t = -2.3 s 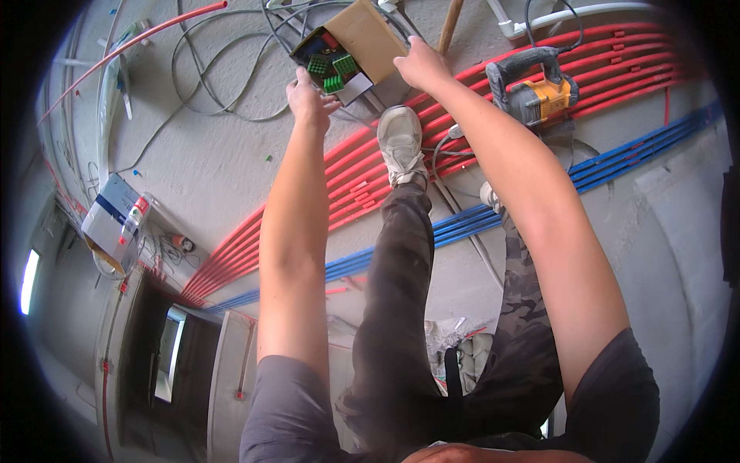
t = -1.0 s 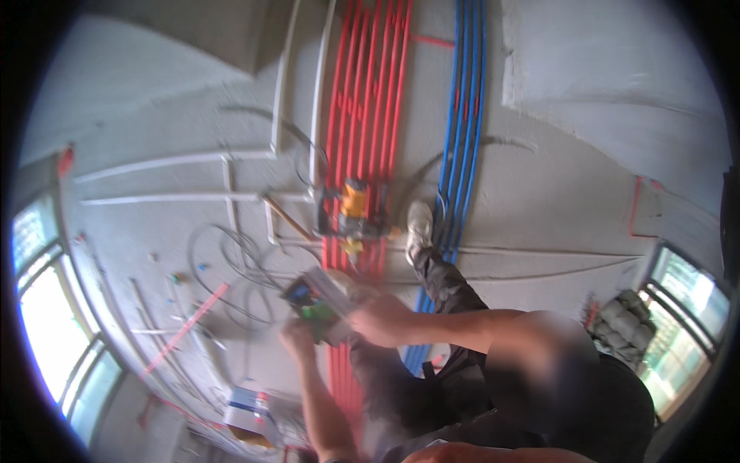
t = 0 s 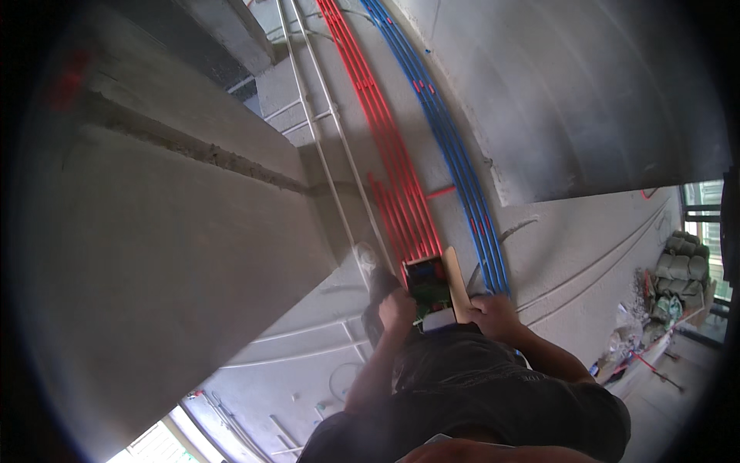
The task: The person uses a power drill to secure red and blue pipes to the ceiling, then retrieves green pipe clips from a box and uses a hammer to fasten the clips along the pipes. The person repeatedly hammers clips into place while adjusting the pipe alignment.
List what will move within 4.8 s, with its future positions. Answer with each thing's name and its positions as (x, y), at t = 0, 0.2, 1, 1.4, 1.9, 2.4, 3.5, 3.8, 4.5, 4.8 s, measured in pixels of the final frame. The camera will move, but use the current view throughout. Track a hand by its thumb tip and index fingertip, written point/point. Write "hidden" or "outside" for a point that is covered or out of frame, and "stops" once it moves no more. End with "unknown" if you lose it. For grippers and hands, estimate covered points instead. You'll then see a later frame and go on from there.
small blue cardboard box: (434, 289) (384, 262) (324, 102) (355, 58) (392, 50) (419, 83) (462, 155) (460, 162) stops
block of green wall plugs: hidden hidden hidden hidden hidden hidden (373, 241) (401, 224) (437, 225) (445, 216)
left hand: (408, 298)/(406, 296) (353, 271)/(355, 271) (301, 125)/(300, 127) (326, 76)/(325, 79) (365, 67)/(366, 68) (380, 91)/(379, 93) (449, 134)/(446, 134) (442, 137)/(441, 138) (433, 220)/(438, 224) (441, 213)/(445, 216)
right hand: (469, 311)/(481, 312) (418, 286)/(429, 286) (346, 107)/(347, 113) (363, 69)/(362, 76) (382, 68)/(380, 72) (393, 99)/(391, 102) (373, 241)/(373, 243) (397, 221)/(402, 224) (433, 229)/(437, 229) (441, 219)/(441, 217)

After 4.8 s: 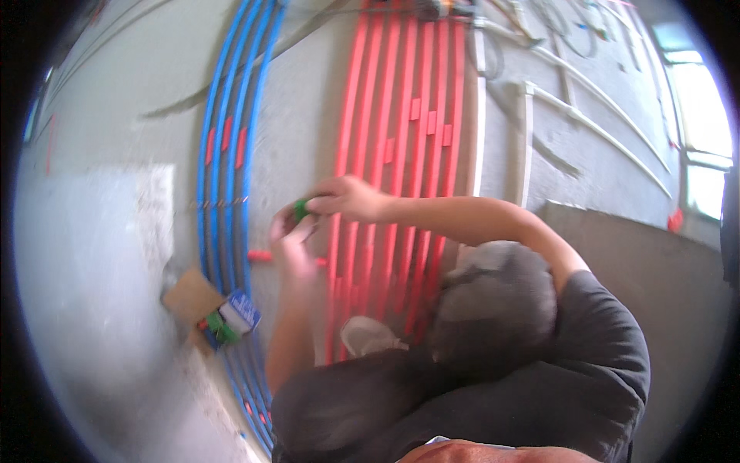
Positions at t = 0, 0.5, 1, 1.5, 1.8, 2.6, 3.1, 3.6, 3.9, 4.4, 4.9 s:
block of green wall plugs: (302, 210) (295, 205) (267, 221) stops
wooden-handled hammer: (513, 23) (513, 23) (513, 23) (507, 18) (507, 22) (400, 75) (290, 160) (356, 191) (373, 191) (387, 194) (406, 190)
left hand: (307, 215)/(301, 200) (291, 209)/(288, 199) (266, 226)/(257, 212) (293, 203)/(290, 196) (293, 197)/(294, 193) (319, 197)/(316, 199) (320, 187)/(316, 184) (346, 211)/(342, 208) (349, 208)/(348, 203) (345, 201)/(349, 200) (344, 205)/(349, 198)
right hand: (315, 205)/(313, 204) (313, 185)/(311, 161) (524, 45)/(527, 32) (528, 48)/(527, 33) (520, 52)/(527, 47) (451, 72)/(429, 66) (393, 102)/(383, 80) (411, 179)/(401, 167) (414, 182)/(405, 167) (431, 200)/(412, 179) (435, 206)/(420, 184)

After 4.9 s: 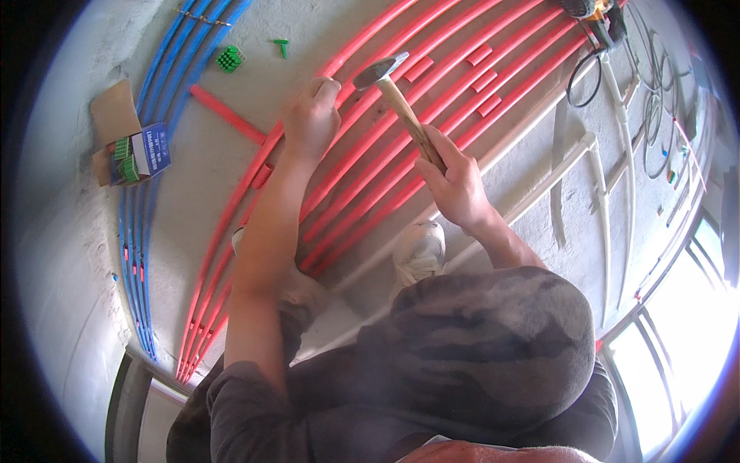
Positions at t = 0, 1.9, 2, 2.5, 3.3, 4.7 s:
wooden-handled hammer: (409, 118) (375, 97) (382, 102) (455, 114) (410, 101) (419, 130)
left hand: (325, 91)/(336, 87) (328, 96)/(293, 73) (331, 92)/(302, 73) (281, 47)/(283, 37) (349, 100)/(355, 94) (355, 100)/(345, 58)
right hand: (422, 162)/(424, 127) (411, 138)/(400, 100) (410, 138)/(399, 102) (455, 158)/(466, 128) (427, 149)/(431, 111) (429, 171)/(438, 154)

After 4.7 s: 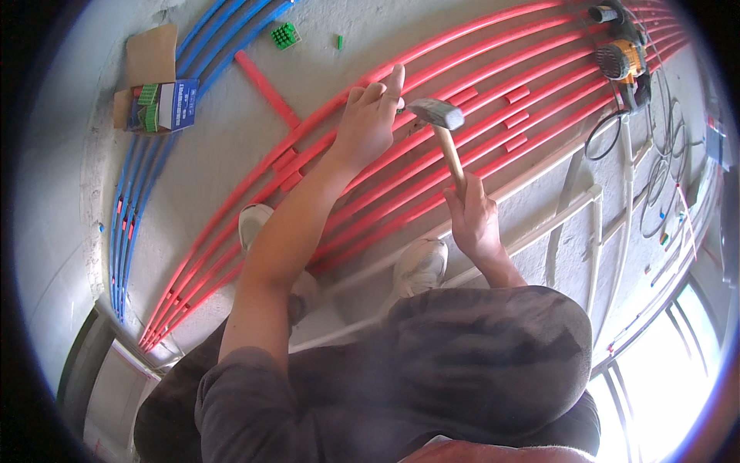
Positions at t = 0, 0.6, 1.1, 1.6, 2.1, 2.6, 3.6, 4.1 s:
wooden-handled hammer: (449, 153) (415, 147) (433, 148) (460, 162) (436, 142) (447, 140) (457, 143) (465, 161)
left hand: (393, 110)/(397, 68) (380, 105)/(382, 71) (384, 132)/(373, 127) (391, 139)/(382, 129) (392, 139)/(384, 129) (384, 142)/(380, 129) (365, 84)/(369, 74) (405, 126)/(411, 127)
right hand: (448, 193)/(459, 179) (427, 185)/(433, 176) (442, 200)/(449, 164) (456, 197)/(469, 162) (454, 179)/(455, 147) (458, 176)/(464, 142) (458, 190)/(469, 163) (461, 205)/(476, 178)

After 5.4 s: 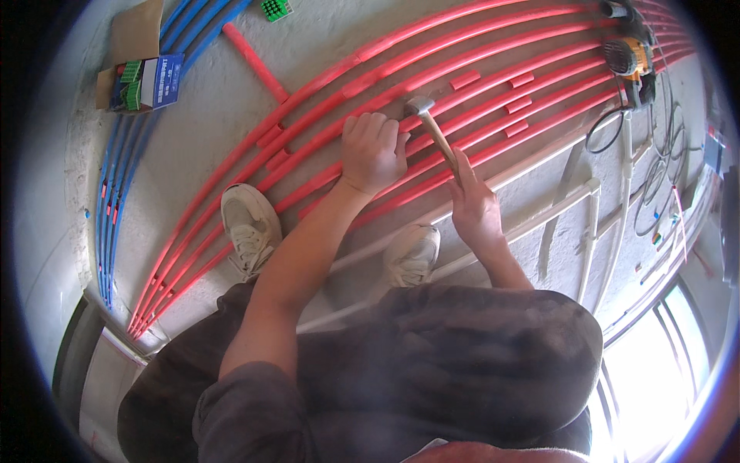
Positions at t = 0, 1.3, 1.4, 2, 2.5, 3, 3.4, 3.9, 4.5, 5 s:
wooden-handled hammer: (441, 141) (474, 137) (466, 137) (481, 142) (469, 140) (468, 138) (470, 135) (476, 144) (467, 141) (469, 134)
nail with copper wire: hidden hidden hidden hidden hidden hidden hidden (109, 49) (311, 30) (339, 35)
left hand: (407, 135)/(398, 138) (138, 82)/(141, 69) (138, 83)/(134, 73) (138, 70)/(131, 64) (139, 66)/(134, 68) (136, 67)/(131, 70) (122, 71)/(120, 75) (99, 55)/(100, 58) (301, 27)/(304, 25) (332, 43)/(336, 27)
right hand: (455, 190)/(464, 153) (467, 185)/(475, 164) (463, 184)/(475, 161) (473, 184)/(483, 164) (463, 182)/(474, 160) (462, 186)/(470, 166) (462, 183)/(470, 163) (464, 183)/(474, 162) (458, 182)/(470, 160) (459, 178)/(469, 156)

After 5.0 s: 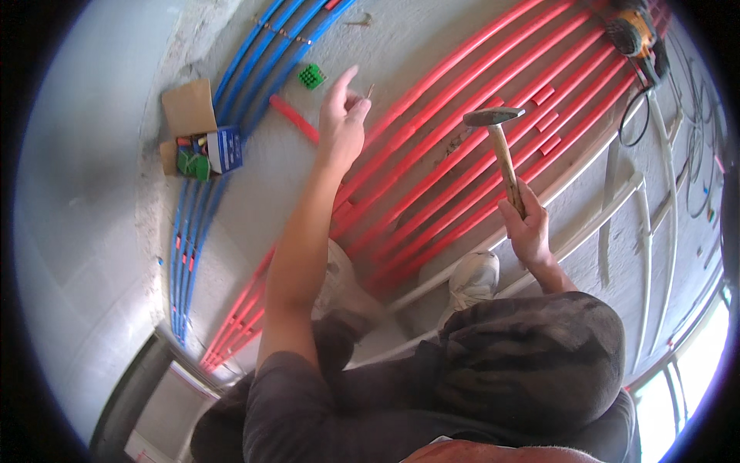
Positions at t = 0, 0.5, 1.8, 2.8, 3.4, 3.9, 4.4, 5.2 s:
wooden-handled hammer: (505, 160) (495, 128) (477, 140) (452, 139) (494, 137) (487, 134) (464, 130) (516, 142)
nail with copper wire: (369, 93) (377, 107) hidden (404, 118) (415, 122) stops
left hand: (365, 101)/(365, 86) (379, 110)/(378, 106) (410, 127)/(414, 121) (427, 124)/(390, 103) (414, 139)/(391, 118) stops
right hand: (503, 203)/(510, 180) (500, 177)/(505, 153) (487, 180)/(491, 150) (481, 178)/(474, 144) (496, 181)/(500, 138) (490, 177)/(492, 147) (480, 181)/(486, 150) (498, 194)/(506, 158)

